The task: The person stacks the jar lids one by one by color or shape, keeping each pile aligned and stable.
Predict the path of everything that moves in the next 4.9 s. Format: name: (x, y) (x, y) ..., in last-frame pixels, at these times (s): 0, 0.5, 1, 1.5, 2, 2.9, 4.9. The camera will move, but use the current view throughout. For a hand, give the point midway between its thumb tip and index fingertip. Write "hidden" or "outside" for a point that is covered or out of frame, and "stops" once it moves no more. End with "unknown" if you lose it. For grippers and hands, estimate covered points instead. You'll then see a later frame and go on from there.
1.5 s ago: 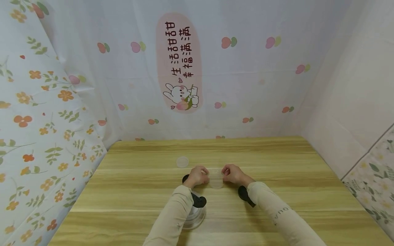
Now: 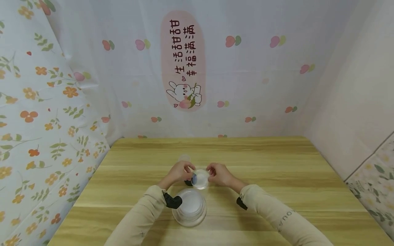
larger clear plastic lid: (200, 179) (194, 181) (191, 191) (190, 198) (190, 200) stops
left hand: (196, 174) (189, 178) (185, 187) (185, 193) (185, 195) (184, 191) (181, 161)
right hand: (211, 176) (205, 180) (201, 188) (201, 195) stops

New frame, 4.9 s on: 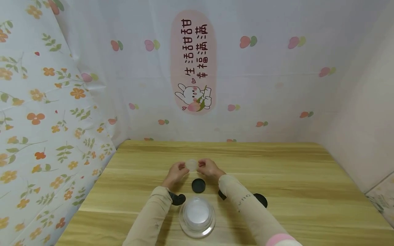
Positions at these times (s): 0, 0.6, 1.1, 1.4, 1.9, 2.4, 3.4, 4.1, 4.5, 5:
small clear plastic lid: (192, 165) (193, 168) (193, 169) (196, 169) (198, 171) (198, 175) (200, 190) (201, 202) (199, 206) (198, 207)
left hand: (189, 166) (190, 170) (190, 170) (193, 170) (194, 168) (195, 174) (199, 188) (200, 202) stops

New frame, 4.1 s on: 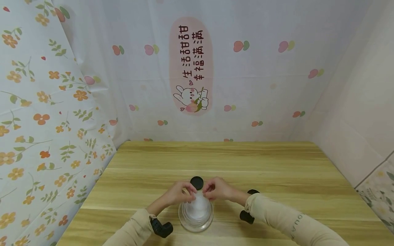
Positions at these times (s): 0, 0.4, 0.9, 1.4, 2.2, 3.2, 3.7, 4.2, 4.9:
black round lid: (196, 183) (196, 183) (196, 183) (196, 183) (196, 183) (197, 183) (196, 183) (197, 180) (207, 173)
left hand: (198, 198) (196, 200) (195, 199) (196, 199) (193, 190) (193, 181) (193, 181) (193, 179) (204, 172)
right hand: (206, 197) (205, 200) (204, 200) (204, 200) (206, 192) (204, 181) (203, 181) (204, 179) (214, 170)

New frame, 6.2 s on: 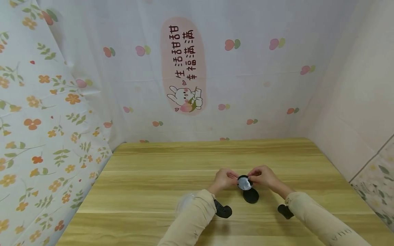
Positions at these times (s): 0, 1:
black round lid: (244, 182) (250, 193)
left hand: (241, 181) (248, 191)
right hand: (251, 179) (257, 190)

